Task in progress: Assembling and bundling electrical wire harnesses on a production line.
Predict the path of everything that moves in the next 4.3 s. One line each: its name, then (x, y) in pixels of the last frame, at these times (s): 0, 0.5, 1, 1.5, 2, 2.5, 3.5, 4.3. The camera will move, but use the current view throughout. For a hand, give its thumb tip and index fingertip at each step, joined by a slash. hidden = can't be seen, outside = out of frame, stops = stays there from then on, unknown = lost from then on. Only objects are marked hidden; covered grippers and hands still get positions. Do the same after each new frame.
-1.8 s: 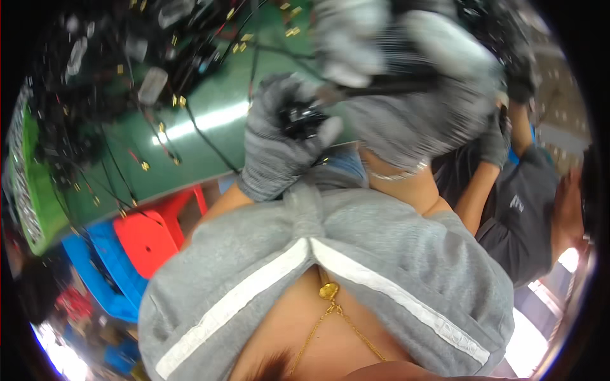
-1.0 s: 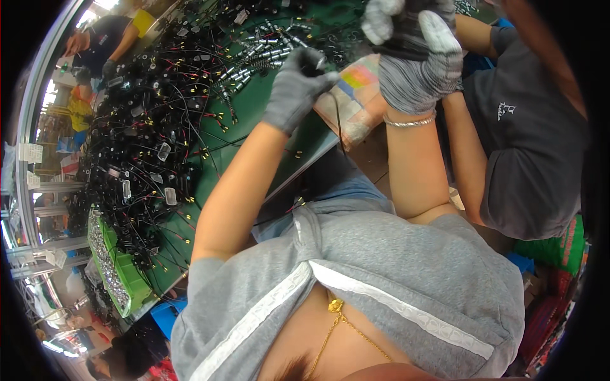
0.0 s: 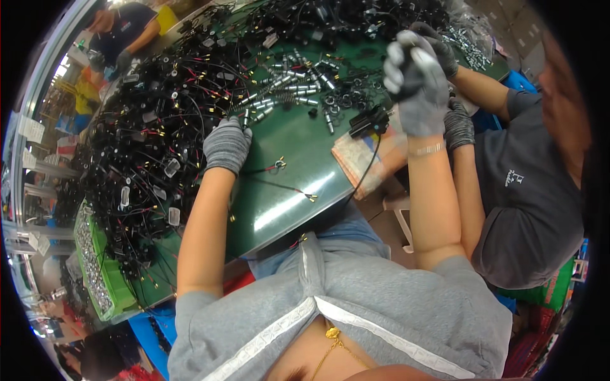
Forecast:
black-handled pliers: (408, 81) hidden hidden hidden hidden (256, 156) (271, 141) (225, 193)
black plastic housing with cable: hidden (332, 30) (259, 88) (244, 192) (254, 197) (252, 201) (257, 196) (275, 191)
metal plunger pin with spring: (247, 116) (241, 143) (216, 149) (204, 158) (233, 152) (245, 185) (253, 184) (276, 181)
left hand: (249, 130)/(233, 121) (218, 160)/(216, 154) (203, 167)/(211, 157) (215, 181)/(222, 176) (220, 174)/(240, 173) (215, 176)/(239, 177) (292, 202)/(242, 176) (280, 189)/(266, 172)
right hand: (425, 56)/(405, 40) (340, 32)/(350, 23) (274, 92)/(275, 77) (219, 167)/(221, 169) (224, 133)/(232, 136) (237, 164)/(246, 164) (262, 71)/(227, 54) (194, 138)/(166, 140)

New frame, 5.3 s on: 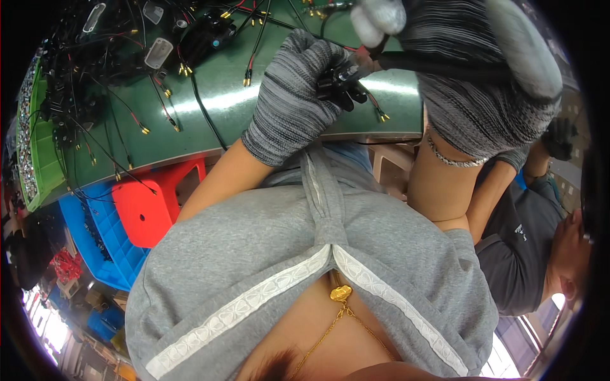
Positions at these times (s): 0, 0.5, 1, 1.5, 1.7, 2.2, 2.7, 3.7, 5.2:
black-handled pliers: (386, 57) (386, 60) (376, 56) (377, 54) (383, 56) (407, 84) (409, 88) (410, 85) (443, 111)
black plastic housing with cable: (340, 88) (337, 85) (340, 85) (335, 87) (330, 77) (349, 101) (360, 108) (359, 102) (348, 87)
metal plunger pin with spring: hidden hidden hidden hidden hidden (356, 92) (369, 99) (369, 90) (357, 81)
left hand: (348, 99)/(338, 63) (334, 78)/(338, 67) (347, 94)/(340, 59) (361, 116)/(352, 67) (359, 104)/(346, 58) (378, 116)/(363, 73) (373, 119)/(374, 72) (374, 106)/(365, 59) (377, 98)/(357, 67)

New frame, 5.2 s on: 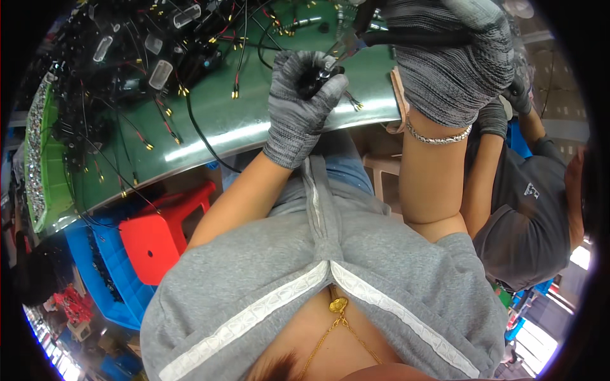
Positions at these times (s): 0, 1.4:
black plastic housing with cable: (317, 78) (317, 112)
left hand: (344, 81)/(322, 61) (342, 122)/(331, 97)

